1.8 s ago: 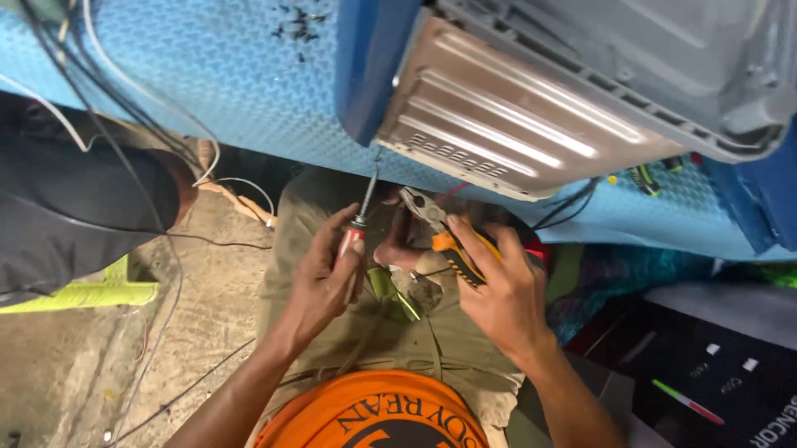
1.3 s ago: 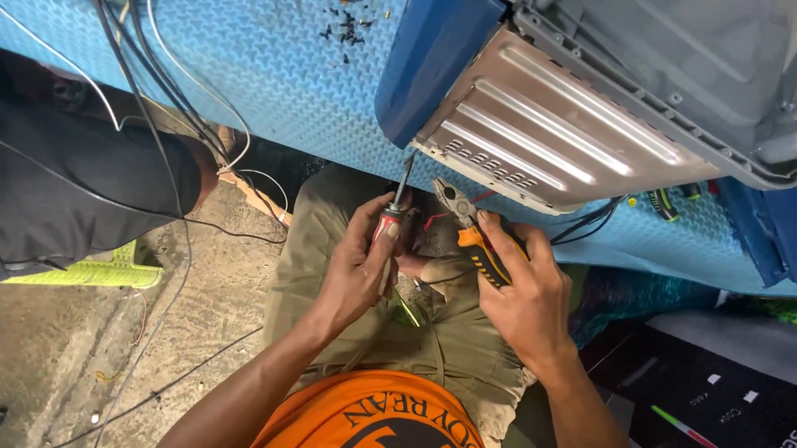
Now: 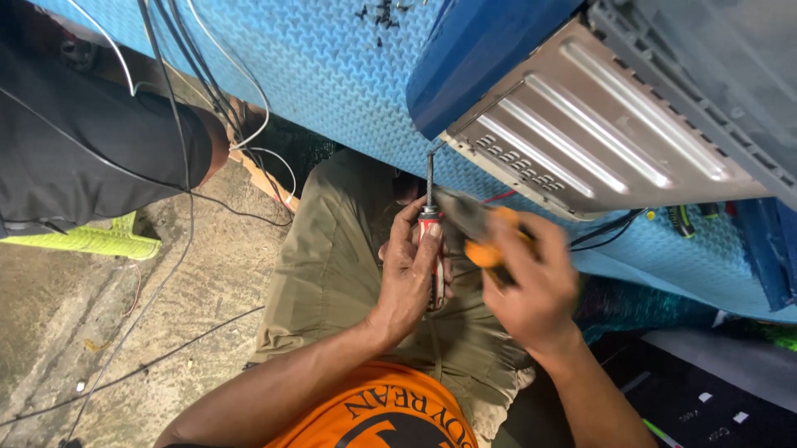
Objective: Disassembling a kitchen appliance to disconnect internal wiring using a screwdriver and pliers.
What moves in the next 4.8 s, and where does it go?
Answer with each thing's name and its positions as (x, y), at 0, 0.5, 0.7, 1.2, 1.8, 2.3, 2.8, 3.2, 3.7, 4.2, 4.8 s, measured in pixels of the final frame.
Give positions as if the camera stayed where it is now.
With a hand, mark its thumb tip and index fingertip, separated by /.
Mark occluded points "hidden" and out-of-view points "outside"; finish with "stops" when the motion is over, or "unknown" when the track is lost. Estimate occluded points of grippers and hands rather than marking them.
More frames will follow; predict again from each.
orange and black pliers: (488, 246) (482, 227) (471, 217) (468, 218) (473, 223) (467, 220) (461, 223) (463, 223) (473, 222) (475, 230) (624, 237)
left hand: (432, 229)/(429, 201) (429, 228)/(423, 201) (428, 228)/(424, 201) (426, 226)/(422, 201) (427, 225)/(420, 199) (420, 228)/(413, 203) (422, 222)/(411, 191) (430, 208)/(408, 161) (430, 209)/(416, 155) (434, 207)/(418, 152) (438, 216)/(419, 158)
right hand: (493, 248)/(492, 218) (495, 232)/(486, 199) (494, 242)/(477, 205) (492, 236)/(471, 198) (494, 228)/(475, 197) (492, 227)/(470, 194) (491, 237)/(470, 195) (487, 238)/(466, 197) (492, 226)/(475, 195) (498, 245)/(481, 209) (579, 215)/(676, 230)

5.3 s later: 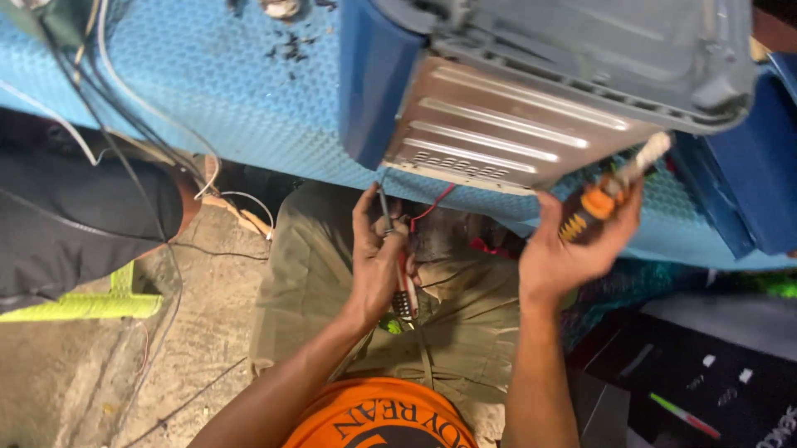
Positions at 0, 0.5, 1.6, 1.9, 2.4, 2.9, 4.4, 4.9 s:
orange and black pliers: (601, 199) (454, 257) (435, 319) (436, 317) (440, 311) (436, 278) (418, 219) (415, 220)
metal appliance with grey and blue casing: (536, 77) (492, 78) stops
left hand: (402, 231)/(376, 188) (388, 222)/(409, 223) (381, 222)/(395, 221) (375, 226)/(400, 223) (382, 228)/(402, 234) (383, 227)/(406, 227) (390, 232)/(408, 233) (387, 231)/(405, 236)
right hand: (539, 191)/(643, 191) (458, 253)/(468, 224) (411, 321)/(440, 282) (409, 325)/(440, 288) (409, 323)/(441, 282) (427, 291)/(429, 248) (448, 227)/(422, 201) (444, 231)/(412, 201)

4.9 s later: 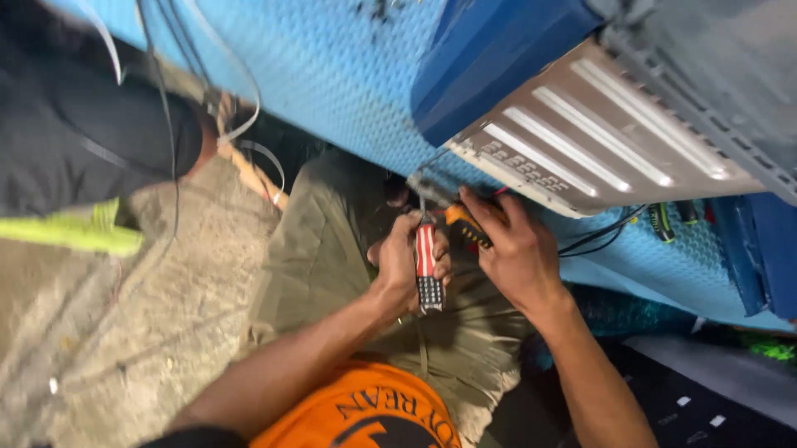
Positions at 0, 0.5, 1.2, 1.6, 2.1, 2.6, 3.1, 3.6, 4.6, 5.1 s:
screwdriver with stars-and-stripes handle: (425, 243) (423, 239) (416, 241) (414, 235) (414, 237) (414, 238) (411, 240) (410, 239) stops
orange and black pliers: (458, 214) (458, 210) (447, 214) (466, 207) (454, 211) (449, 210) (445, 216) (445, 212) (437, 213) (436, 213)
left hand: (419, 218)/(435, 226) (414, 222)/(433, 231) (412, 216)/(427, 221) (410, 216)/(425, 223) (408, 212)/(423, 219) (411, 210)/(426, 213) (411, 211)/(425, 215) (406, 209)/(420, 213) stops
right hand: (483, 230)/(464, 195) (485, 230)/(465, 195) (477, 229)/(456, 195) (484, 226)/(464, 194) (483, 232)/(462, 195) (484, 226)/(458, 192) (482, 231)/(458, 194) (480, 228)/(456, 192) (473, 231)/(449, 191) (470, 233)/(447, 191)

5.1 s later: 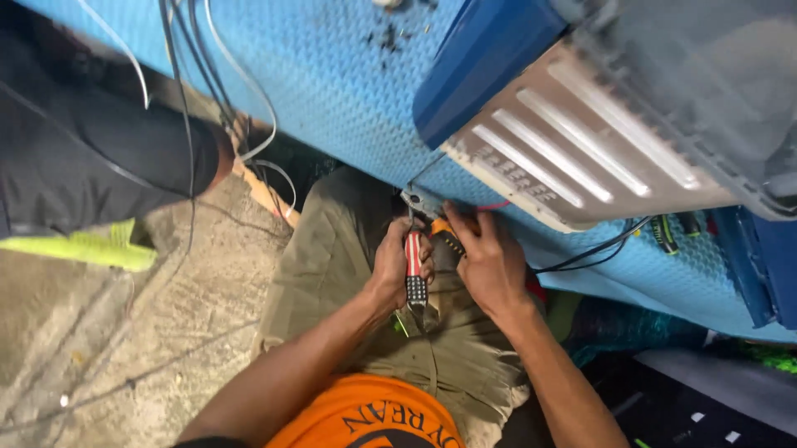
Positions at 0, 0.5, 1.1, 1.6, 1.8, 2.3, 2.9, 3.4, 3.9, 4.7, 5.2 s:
screwdriver with stars-and-stripes handle: (412, 246) (412, 245) (423, 239) (419, 244) (415, 248) (411, 249) (402, 244) (359, 286) (356, 312) (714, 257) (681, 212)
orange and black pliers: (442, 224) (443, 225) (447, 221) (463, 220) (447, 222) (444, 223) (450, 219) (482, 327) (526, 334) (521, 319) (513, 315)
thin metal rod: (427, 167) (427, 166) (427, 162) (428, 161) (425, 166) (425, 166) (402, 149) hidden hidden outside hidden
detached blue plastic cover: (761, 268) (761, 268) (761, 268) (761, 268) (761, 268) (761, 268) (761, 268) (761, 268) (761, 268) (761, 268) outside
left hand: (410, 219)/(423, 222) (409, 213)/(424, 213) (421, 209)/(401, 176) (420, 216)/(403, 181) (418, 220)/(402, 185) (416, 218)/(401, 183) (406, 219)/(393, 190) (371, 263)/(360, 224) (365, 311)/(372, 270) (768, 224)/(785, 191) (729, 175)/(742, 160)
right hand: (476, 243)/(451, 203) (473, 245)/(453, 205) (480, 246)/(457, 203) (481, 231)/(465, 199) (474, 238)/(459, 203) (470, 240)/(452, 201) (476, 240)/(463, 204) (479, 339)/(495, 303) (510, 332)/(530, 321) (508, 328)/(511, 316) (501, 326)/(511, 313)

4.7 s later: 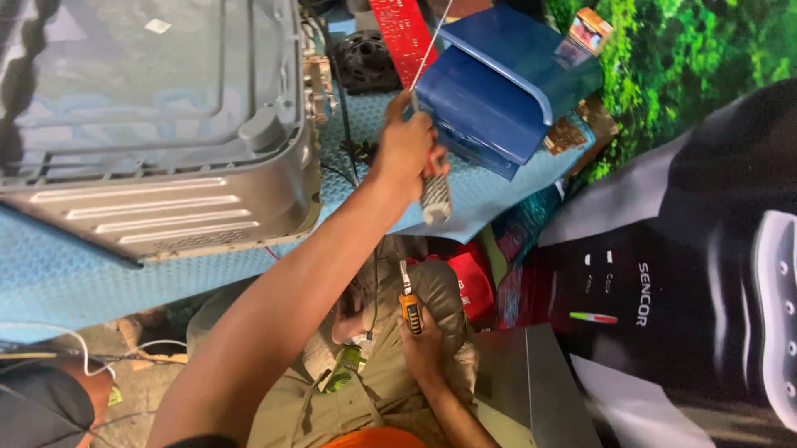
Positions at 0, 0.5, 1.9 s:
screwdriver with stars-and-stripes handle: (428, 168) (406, 149) (357, 278)
orange and black pliers: (410, 305) (404, 306) (436, 233)
detached blue plastic cover: (504, 87) (504, 86) (486, 113)
left hand: (423, 124)/(421, 93) (400, 104)/(402, 88) (360, 243)/(374, 224)
right hand: (401, 321)/(403, 308) (398, 324)/(404, 306) (401, 247)/(425, 232)

